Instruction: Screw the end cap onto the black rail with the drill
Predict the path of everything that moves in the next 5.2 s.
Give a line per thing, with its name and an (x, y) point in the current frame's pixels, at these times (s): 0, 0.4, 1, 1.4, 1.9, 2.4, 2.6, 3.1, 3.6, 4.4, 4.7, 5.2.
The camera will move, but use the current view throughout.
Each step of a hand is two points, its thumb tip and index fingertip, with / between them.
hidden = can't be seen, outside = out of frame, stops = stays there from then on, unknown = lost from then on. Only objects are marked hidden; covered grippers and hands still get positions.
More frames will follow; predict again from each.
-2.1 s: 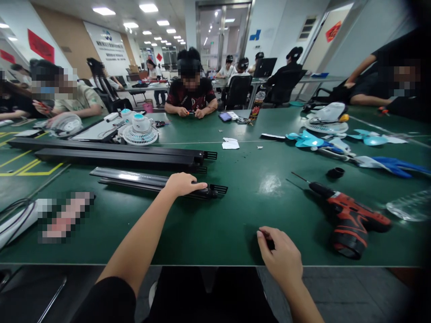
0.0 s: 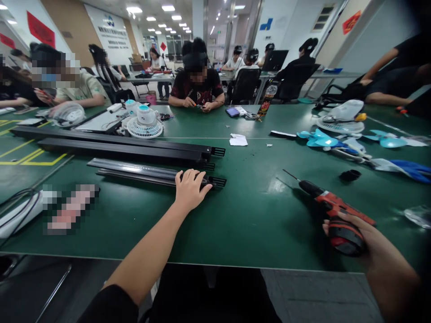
orange and black cordless drill: hidden (305, 186) (284, 177) (277, 183) (273, 188) (272, 196) (270, 198) stops
left hand: (209, 183)/(206, 174) (211, 184)/(212, 177) (211, 183)/(209, 174) (209, 184)/(207, 173) (208, 184)/(209, 173) (209, 185)/(209, 175) (208, 185)/(208, 175) (208, 184)/(209, 175) (207, 184)/(208, 176) (208, 185)/(208, 176) (207, 186)/(209, 174) (194, 175)/(190, 176)

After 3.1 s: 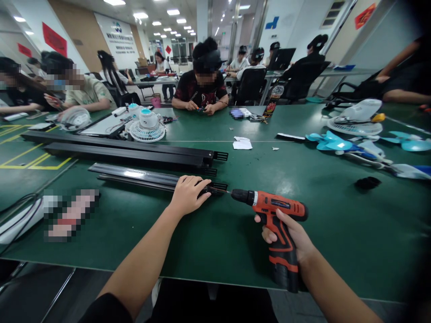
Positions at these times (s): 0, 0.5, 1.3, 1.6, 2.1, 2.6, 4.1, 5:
left hand: (209, 192)/(210, 182) (208, 192)/(210, 182) (209, 192)/(209, 183) (208, 194)/(210, 181) (195, 182)/(190, 182) (195, 181)/(191, 183) (192, 182)/(193, 185) (193, 182)/(194, 185)

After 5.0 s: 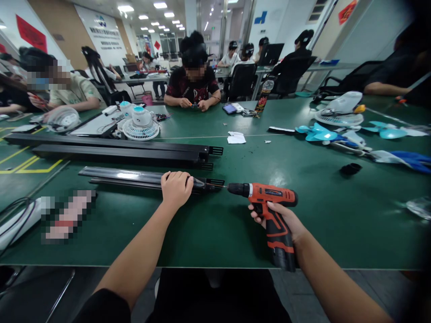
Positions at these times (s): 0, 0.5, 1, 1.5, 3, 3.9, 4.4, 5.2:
left hand: (190, 177)/(191, 180) (190, 177)/(191, 180) (190, 176)/(190, 180) (190, 176)/(190, 180) (196, 177)/(196, 182) (200, 181)/(196, 180) stops
right hand: (263, 203)/(254, 203) (263, 201)/(254, 206) (263, 202)/(255, 207) (262, 201)/(254, 203) (267, 199)/(258, 211) (268, 200)/(256, 209) stops

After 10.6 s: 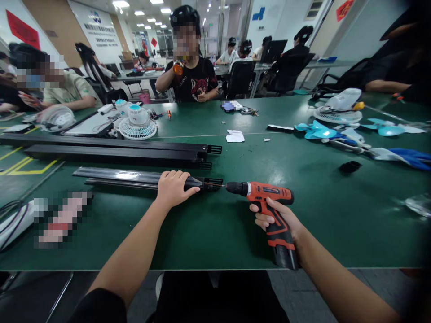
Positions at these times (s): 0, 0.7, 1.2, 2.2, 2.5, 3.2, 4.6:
left hand: (199, 186)/(190, 178) (199, 186)/(190, 178) (199, 186)/(190, 178) (199, 186)/(189, 178) (198, 185)/(190, 178) (188, 175)/(188, 180) (195, 180)/(193, 176)

